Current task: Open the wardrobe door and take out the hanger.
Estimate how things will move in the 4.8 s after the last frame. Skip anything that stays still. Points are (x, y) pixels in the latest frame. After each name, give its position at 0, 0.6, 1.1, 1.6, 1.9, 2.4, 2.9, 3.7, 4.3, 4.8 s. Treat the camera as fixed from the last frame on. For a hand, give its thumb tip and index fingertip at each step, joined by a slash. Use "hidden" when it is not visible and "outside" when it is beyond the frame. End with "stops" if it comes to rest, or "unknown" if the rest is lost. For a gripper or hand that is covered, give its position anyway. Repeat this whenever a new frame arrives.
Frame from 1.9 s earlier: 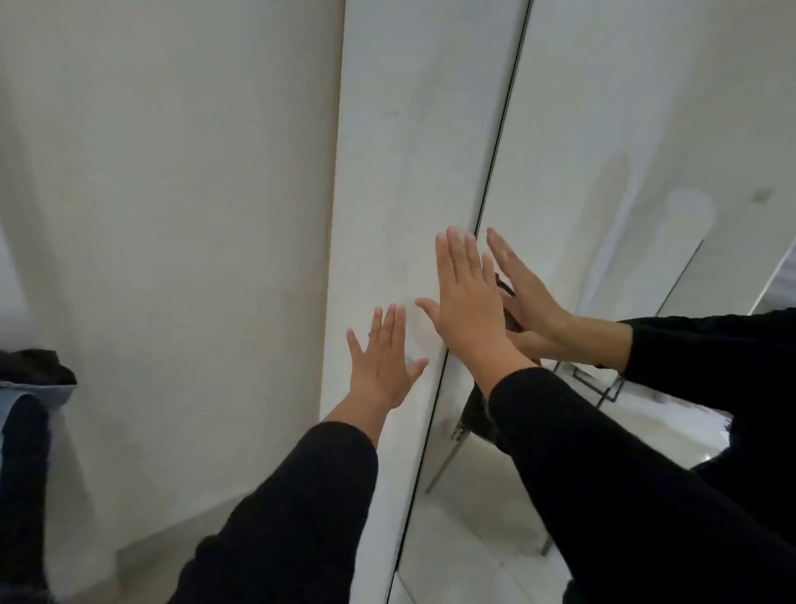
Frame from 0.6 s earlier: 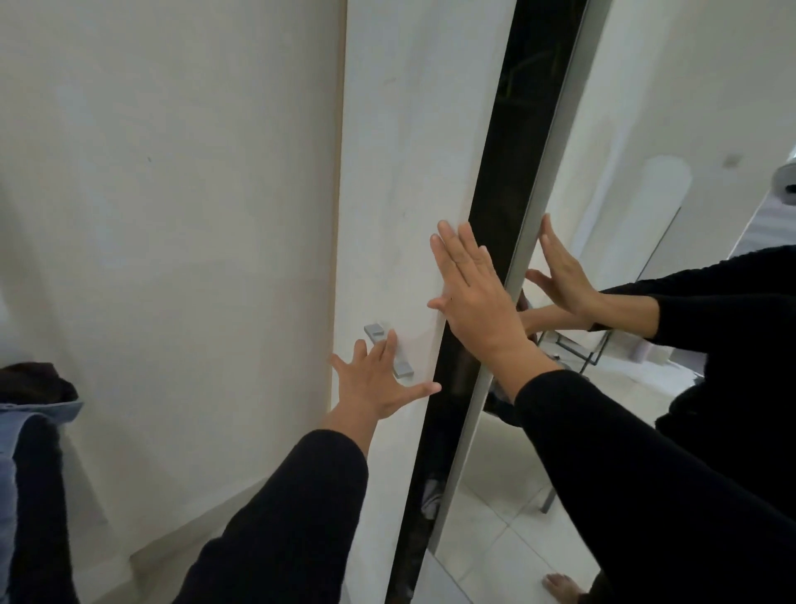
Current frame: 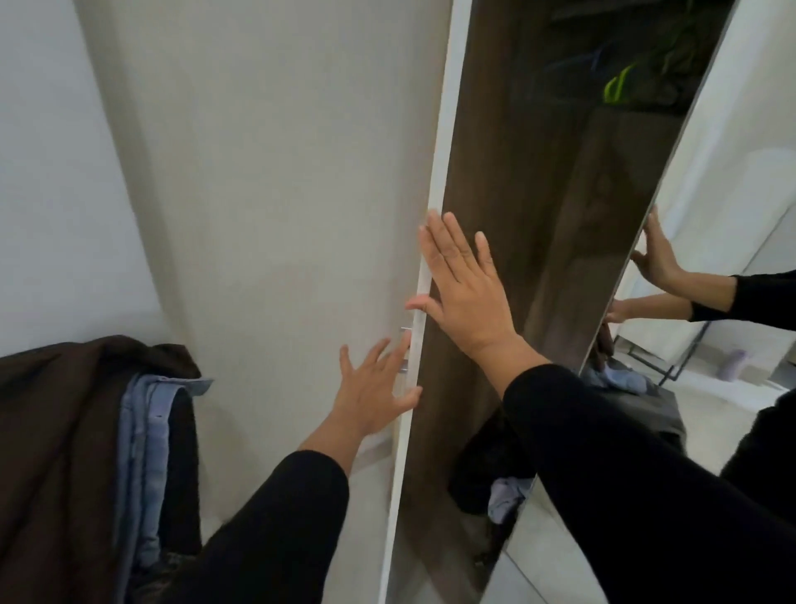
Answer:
white wardrobe door: (423, 268) (354, 232) (345, 223) (353, 217) (356, 216) (350, 211) (435, 85) stops
blue plastic hanger: hidden (515, 77) (515, 77) (515, 77) (515, 77) (515, 77) (515, 77) (515, 77) (532, 72) (529, 68)
left hand: (422, 382)/(408, 330) (294, 355)/(280, 285) (256, 305)/(247, 247) (252, 277)/(245, 221) (250, 266)/(245, 210) (276, 250)/(264, 199) (394, 160)/(390, 107) (551, 67)/(545, 41) (567, 74)/(564, 81) (553, 76)/(556, 81)
right hand: (405, 294)/(427, 223) (309, 247)/(321, 183) (288, 236)/(292, 182) (290, 220)/(284, 170) (289, 215)/(282, 166) (291, 199)/(294, 158) (428, 125)/(443, 80) (580, 54)/(606, 27) (592, 62)/(615, 66) (603, 88)/(625, 75)

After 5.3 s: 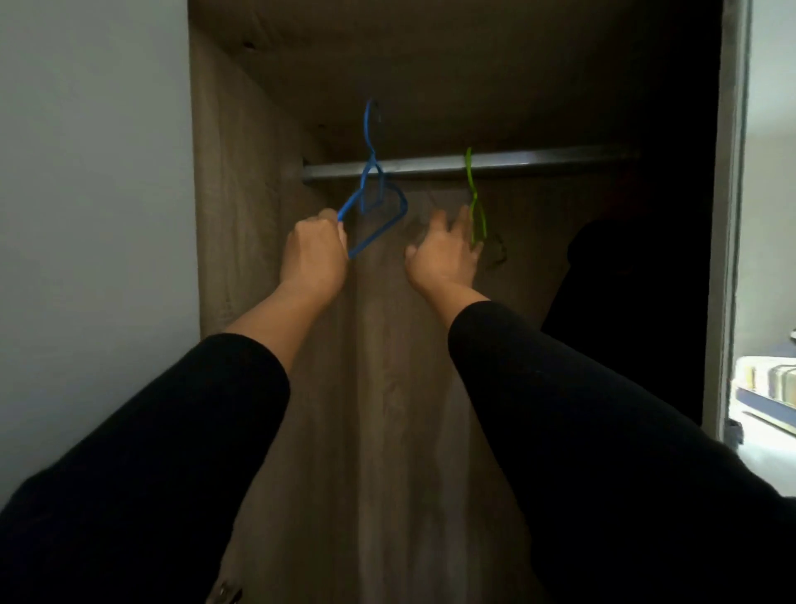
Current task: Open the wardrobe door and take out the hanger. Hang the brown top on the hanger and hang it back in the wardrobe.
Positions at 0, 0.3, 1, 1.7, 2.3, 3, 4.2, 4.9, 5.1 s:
blue plastic hanger: (371, 199) (350, 196) hidden hidden hidden hidden hidden hidden hidden
left hand: (338, 215)/(331, 220) (291, 219)/(276, 221) unknown
right hand: (416, 245)/(438, 208) (370, 223)/(399, 173) (67, 244)/(161, 193) unknown

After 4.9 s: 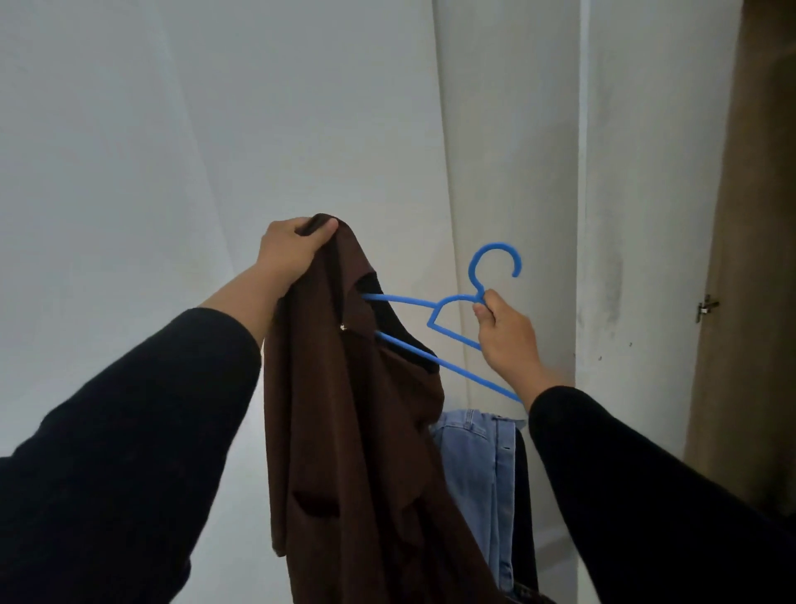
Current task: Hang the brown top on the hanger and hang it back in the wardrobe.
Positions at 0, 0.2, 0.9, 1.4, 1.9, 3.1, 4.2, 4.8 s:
blue plastic hanger: (454, 328) (445, 309) (434, 320) (433, 298) (424, 301) (352, 260) (319, 263) (378, 303)
brown long-sleeved top: (361, 430) (369, 419) (370, 437) (388, 456) (383, 452) (354, 443) (375, 444) (327, 444)
left hand: (338, 220)/(333, 226) (344, 217)/(339, 223) (342, 225)/(344, 234) (374, 222)/(366, 239) (398, 245)/(387, 254) (306, 205)/(294, 231) (293, 233)/(291, 238) (361, 266)/(358, 259)
right hand: (478, 299)/(473, 305) (473, 284)/(465, 293) (457, 285)/(449, 294) (462, 268)/(453, 280) (448, 267)/(446, 271) (466, 341)/(470, 330) (454, 319)/(448, 310) (440, 337)/(442, 342)

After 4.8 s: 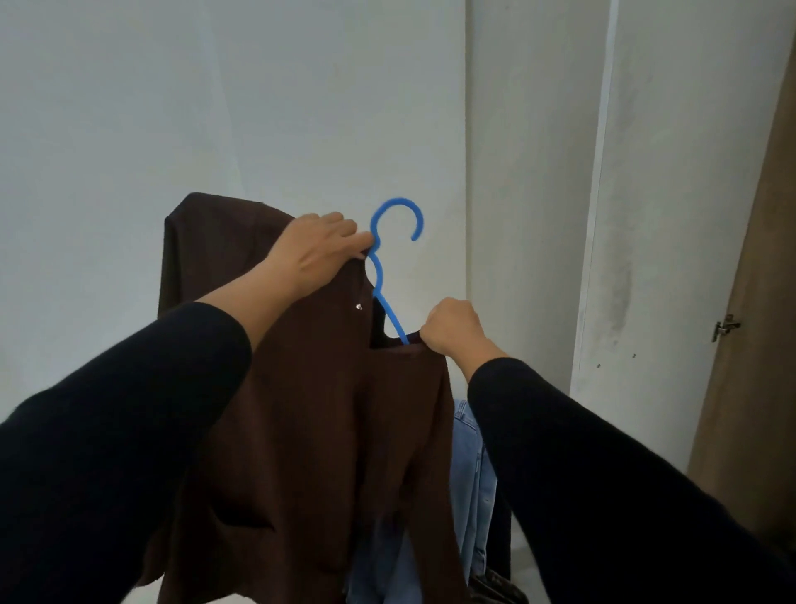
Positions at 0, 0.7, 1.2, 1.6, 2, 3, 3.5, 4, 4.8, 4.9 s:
blue plastic hanger: (373, 286) (339, 255) (329, 265) (327, 280) (338, 263) (393, 268) (495, 248) (703, 212) (782, 137) outside
brown long-sleeved top: (305, 405) (358, 420) (351, 426) (341, 441) (345, 431) (366, 448) (458, 440) (675, 423) (711, 296) (718, 287)
left hand: (360, 250)/(358, 244) (320, 227)/(320, 228) (310, 227)/(311, 224) (308, 236)/(308, 240) (325, 246)/(321, 244) (351, 240)/(360, 242) (439, 228)/(437, 227) (587, 208)/(572, 219) (704, 130)/(682, 135) (721, 122)/(700, 126)
right hand: (431, 325)/(432, 330) (385, 255)/(394, 262) (419, 274)/(423, 298) (418, 280)/(415, 296) (373, 268)/(371, 272) (470, 252)/(463, 261) (574, 257)/(572, 253) outside outside outside

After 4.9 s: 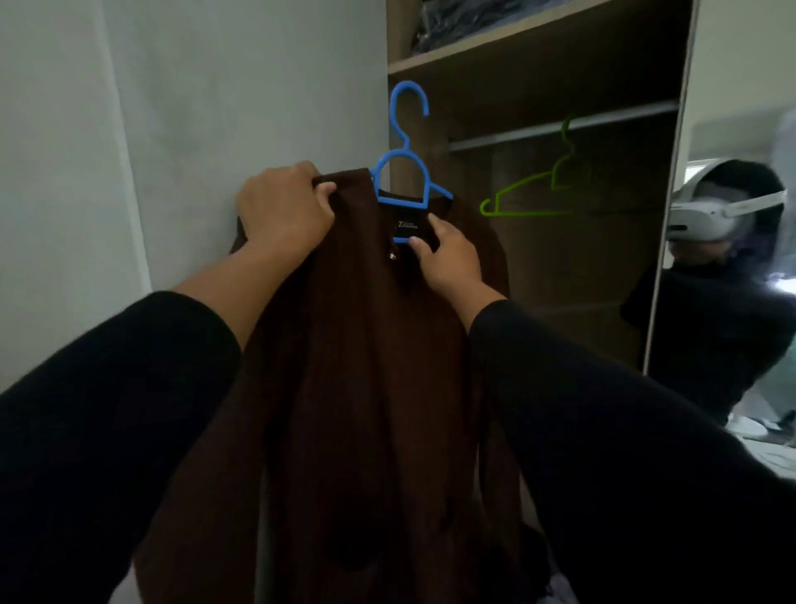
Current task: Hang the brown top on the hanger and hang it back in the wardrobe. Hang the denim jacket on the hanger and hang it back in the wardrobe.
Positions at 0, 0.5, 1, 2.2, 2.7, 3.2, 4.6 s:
blue plastic hanger: (402, 193) (417, 182) (448, 175) (511, 184) stops
green plastic hanger: (563, 187) (563, 187) (563, 187) (560, 181) (538, 172) (496, 199) outside
brown long-sleeved top: (367, 392) (392, 340) (428, 306) (491, 297) (483, 346) stops
left hand: (327, 172)/(310, 175) (375, 168)/(359, 177) (416, 169)/(400, 179) (477, 185)/(468, 189) (480, 165)/(481, 182) (483, 202)/(478, 208) outside
right hand: (413, 236)/(432, 212) (430, 213)/(435, 208) (482, 192)/(492, 181) (514, 197)/(519, 196) (494, 201)/(500, 197) (455, 241)/(466, 235) (218, 487)/(259, 534)

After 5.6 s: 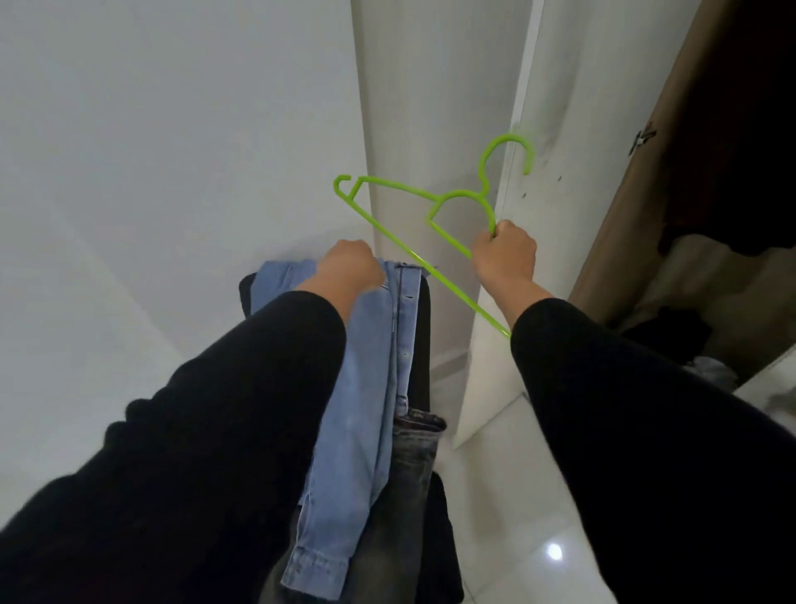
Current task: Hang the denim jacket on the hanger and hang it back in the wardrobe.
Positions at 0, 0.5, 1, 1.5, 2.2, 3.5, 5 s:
green plastic hanger: (456, 234) (442, 229) (440, 204) (446, 220) (432, 243) (170, 152) (174, 208)
blue denim jacket: (354, 399) (367, 360) (341, 368) (334, 369) (308, 330) (100, 323) (97, 340)
left hand: (380, 265)/(359, 277) (392, 269)/(374, 255) (327, 246)/(325, 245) (319, 248)/(322, 245) (225, 166)/(228, 173) outside (30, 150)/(9, 136)
right hand: (493, 230)/(493, 238) (468, 224)/(470, 233) (467, 202)/(469, 207) (469, 219)/(475, 218) (471, 222)/(476, 242) (222, 147)/(220, 175) (211, 186)/(209, 219)

